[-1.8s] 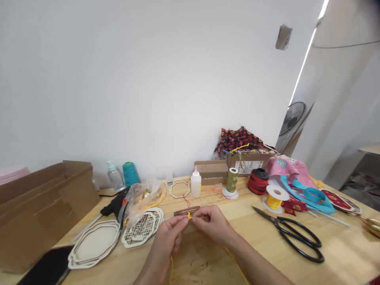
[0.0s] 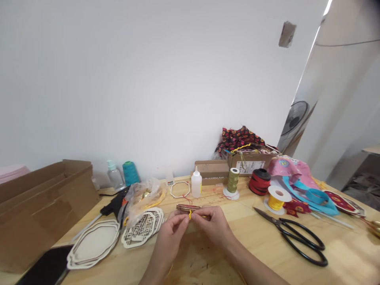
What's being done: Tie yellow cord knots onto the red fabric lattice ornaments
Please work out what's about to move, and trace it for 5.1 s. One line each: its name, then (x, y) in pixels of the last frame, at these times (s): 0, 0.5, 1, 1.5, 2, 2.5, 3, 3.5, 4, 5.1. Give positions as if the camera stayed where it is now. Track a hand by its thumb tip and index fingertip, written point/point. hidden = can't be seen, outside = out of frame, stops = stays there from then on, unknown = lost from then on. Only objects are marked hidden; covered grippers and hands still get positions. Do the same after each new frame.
left hand: (190, 216)/(196, 212) (188, 216)/(193, 213) (191, 217)/(193, 213) (189, 215)/(194, 214) (190, 216)/(195, 212) (188, 213)/(193, 217) (186, 213)/(190, 222) (189, 214)/(192, 215) (190, 219)/(193, 213) (186, 219)/(186, 213)

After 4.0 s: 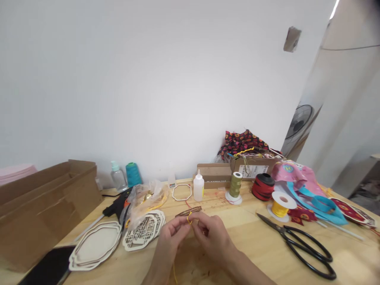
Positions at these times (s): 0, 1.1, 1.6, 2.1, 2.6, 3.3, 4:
yellow cord: (189, 219) (190, 220) (190, 220) (189, 221) (191, 222) (190, 229) (192, 231)
left hand: (192, 223)/(195, 218) (188, 224)/(188, 217) (193, 225)/(188, 221) (193, 224)/(185, 220) (194, 224)/(187, 224) (187, 230)/(184, 230) (192, 234)/(196, 237)
right hand: (195, 225)/(186, 222) (194, 222)/(191, 226) (194, 219)/(194, 226) unknown

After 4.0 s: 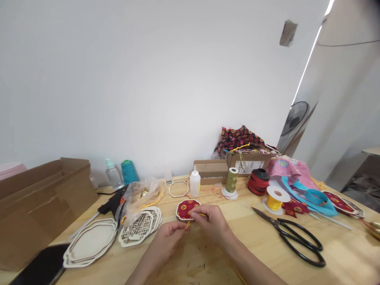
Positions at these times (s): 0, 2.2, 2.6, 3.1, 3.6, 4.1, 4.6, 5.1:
red fabric ornament with wooden frame: (188, 210) (189, 209) (197, 205) (197, 206) (196, 206) (194, 208) stops
yellow cord: (188, 226) (190, 223) (195, 222) (192, 219) (189, 216) stops
left hand: (188, 228)/(192, 231) (191, 221)/(193, 227) (198, 229)/(199, 240) (192, 221)/(192, 219) (189, 217)/(193, 214) (189, 218)/(194, 216) (189, 219)/(194, 222) (192, 218)/(197, 221)

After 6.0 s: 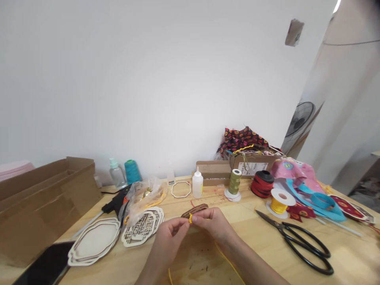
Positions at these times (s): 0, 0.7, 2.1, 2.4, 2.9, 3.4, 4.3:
red fabric ornament with wooden frame: (195, 210) (192, 208) (192, 210) (193, 210) (192, 210) (187, 217) (192, 197)
yellow cord: (191, 219) (192, 215) (192, 216) (194, 215) (195, 214) (196, 224) (192, 219)
left hand: (191, 222)/(197, 222) (192, 220)/(199, 217) (194, 223)/(201, 226) (194, 222)/(200, 229) (194, 221)/(201, 227) (197, 229)/(203, 237) (192, 219)/(195, 217)
right hand: (193, 217)/(189, 219) (194, 213)/(199, 222) (190, 219)/(194, 222) (192, 217)/(199, 223) (192, 214)/(200, 224) (198, 209)/(205, 227) (198, 206)/(208, 218)

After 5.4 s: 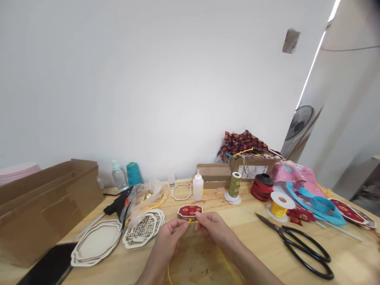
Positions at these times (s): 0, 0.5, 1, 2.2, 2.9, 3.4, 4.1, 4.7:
red fabric ornament with wooden frame: (191, 211) (191, 215) (190, 214) (192, 216) (191, 203) (196, 198) (203, 191) (193, 203)
yellow cord: (191, 221) (189, 221) (188, 222) (191, 225) (196, 223) (191, 217) (198, 212) (193, 224)
left hand: (191, 220)/(192, 228) (191, 222)/(193, 228) (192, 222)/(189, 237) (187, 223)/(190, 230) (195, 226)/(195, 233) (186, 218)/(198, 233) unknown
right hand: (196, 211)/(197, 230) (193, 226)/(182, 222) (193, 227)/(186, 228) (211, 205)/(207, 208) (201, 206)/(205, 218) (202, 204)/(203, 217) (210, 198)/(211, 211) (201, 207)/(203, 225)

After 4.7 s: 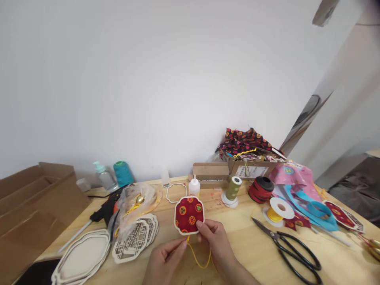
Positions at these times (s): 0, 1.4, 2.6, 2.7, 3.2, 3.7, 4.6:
red fabric ornament with wooden frame: (189, 215) (193, 221) (195, 220) (196, 221) (197, 219) (193, 223) (195, 226)
yellow cord: (188, 241) (193, 246) (190, 245) (191, 245) (194, 244) (193, 243) (195, 250)
left hand: (189, 241)/(194, 237) (193, 250)/(196, 246) (192, 248)/(197, 245) (193, 250)/(198, 245) (201, 247)/(207, 246) (194, 242)/(199, 246) (197, 250)/(197, 252)
right hand: (198, 221)/(199, 240) (200, 225)/(202, 247) (202, 226)/(203, 248) (202, 226)/(203, 249) (202, 225)/(200, 244) (207, 249)/(204, 271) (205, 255)/(200, 257)

